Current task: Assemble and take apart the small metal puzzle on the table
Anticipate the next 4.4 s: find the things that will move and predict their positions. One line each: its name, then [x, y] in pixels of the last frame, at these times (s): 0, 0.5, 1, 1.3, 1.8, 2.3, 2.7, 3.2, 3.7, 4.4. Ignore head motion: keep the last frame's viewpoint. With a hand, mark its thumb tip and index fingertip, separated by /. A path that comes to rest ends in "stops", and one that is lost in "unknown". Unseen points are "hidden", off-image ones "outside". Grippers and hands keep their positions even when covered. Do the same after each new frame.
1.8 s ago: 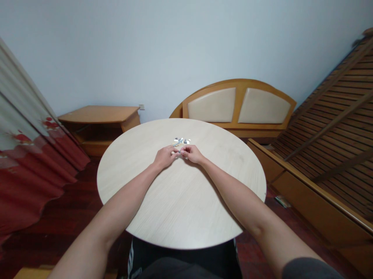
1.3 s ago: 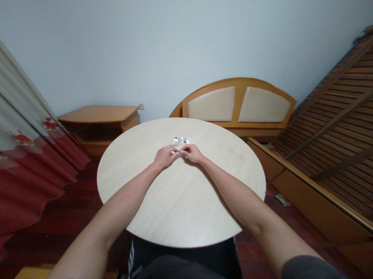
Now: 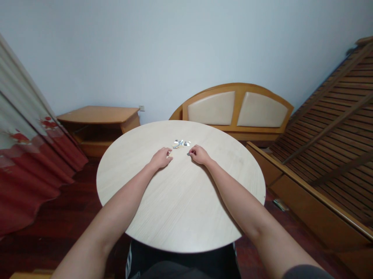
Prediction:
flat silver puzzle piece: [188, 145] [188, 145] [195, 147] [195, 149] [192, 148] [179, 150] stops
left hand: [171, 157]/[171, 151] [171, 157]/[172, 151] [172, 157]/[172, 152] [172, 155]/[172, 152] [171, 152]/[173, 152] [178, 153]/[178, 154] stops
right hand: [190, 153]/[189, 154] [192, 151]/[187, 147] [196, 148]/[195, 147] [197, 149]/[196, 149] [195, 148]/[194, 148] [179, 153]/[177, 154] stops

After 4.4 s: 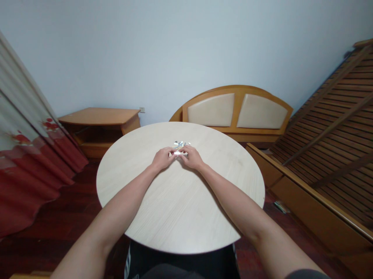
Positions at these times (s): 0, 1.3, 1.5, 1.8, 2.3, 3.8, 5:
flat silver puzzle piece: [177, 153] [178, 153] [177, 154] [178, 154] [178, 153] [177, 153] [172, 166]
left hand: [176, 155]/[177, 153] [174, 155]/[177, 154] [173, 155]/[176, 155] [177, 155]/[177, 156] [176, 155]/[176, 153] [176, 155]/[176, 154] [170, 165]/[171, 164]
right hand: [179, 155]/[177, 154] [180, 156]/[178, 155] [180, 155]/[178, 155] [180, 154]/[179, 154] [180, 156]/[177, 154] [179, 156]/[177, 154] [194, 151]/[189, 147]

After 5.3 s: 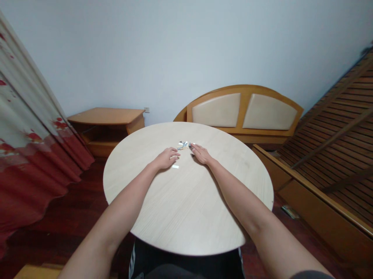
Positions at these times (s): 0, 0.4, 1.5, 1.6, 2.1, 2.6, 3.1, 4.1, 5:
notched steel puzzle piece: [190, 145] [191, 145] [197, 149] [194, 149] [181, 152] stops
right hand: [193, 150]/[189, 145] [193, 149]/[190, 146] [199, 151]/[196, 150] [197, 151]/[193, 149] [182, 152]/[180, 153] [181, 153]/[180, 153] [180, 155]/[178, 155] stops

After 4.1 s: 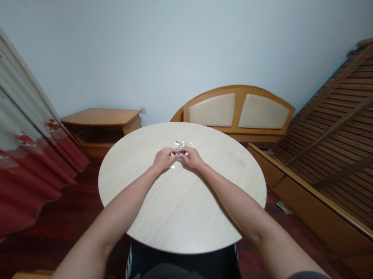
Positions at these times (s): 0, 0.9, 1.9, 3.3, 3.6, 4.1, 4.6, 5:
notched steel puzzle piece: [178, 153] [178, 154] [178, 154] [191, 152] stops
shiny silver puzzle piece: [190, 143] [190, 143] [190, 143] [190, 143] [190, 143] [197, 150] [192, 147] [176, 154]
left hand: [177, 156]/[178, 153] [177, 156]/[177, 153] [177, 155]/[178, 154] [173, 159]/[167, 163] [174, 158]/[168, 164] [172, 155]/[169, 163] [174, 155]/[173, 160] [177, 156]/[179, 157]
right hand: [179, 155]/[176, 154] [179, 155]/[177, 154] [179, 155]/[177, 154] [191, 152]/[190, 152] [193, 146]/[189, 146] [199, 152]/[195, 151] [192, 150]/[189, 147] [178, 156]/[173, 155]

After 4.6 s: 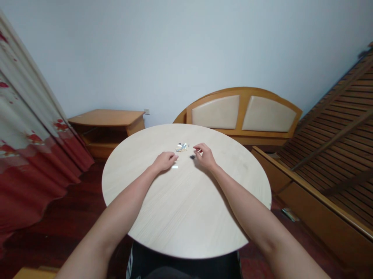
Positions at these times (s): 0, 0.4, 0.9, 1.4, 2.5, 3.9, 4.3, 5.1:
shiny silver puzzle piece: [195, 149] [178, 156] [180, 157] [175, 161] [175, 166] [175, 165] [175, 165] hidden
thin brass puzzle rod: hidden hidden hidden hidden hidden [201, 155] [183, 156] [181, 158]
left hand: [177, 157]/[176, 162] [180, 158]/[182, 159] [182, 159]/[180, 160] [177, 164]/[175, 164] [176, 171]/[174, 167] [175, 155]/[173, 161] [178, 157]/[179, 157] [181, 158]/[179, 163]
right hand: [195, 152]/[192, 150] [181, 158]/[176, 157] [182, 158]/[179, 158] [184, 159]/[181, 158] [190, 154]/[186, 152] [206, 155]/[205, 156] [188, 156]/[186, 157] [183, 158]/[182, 160]

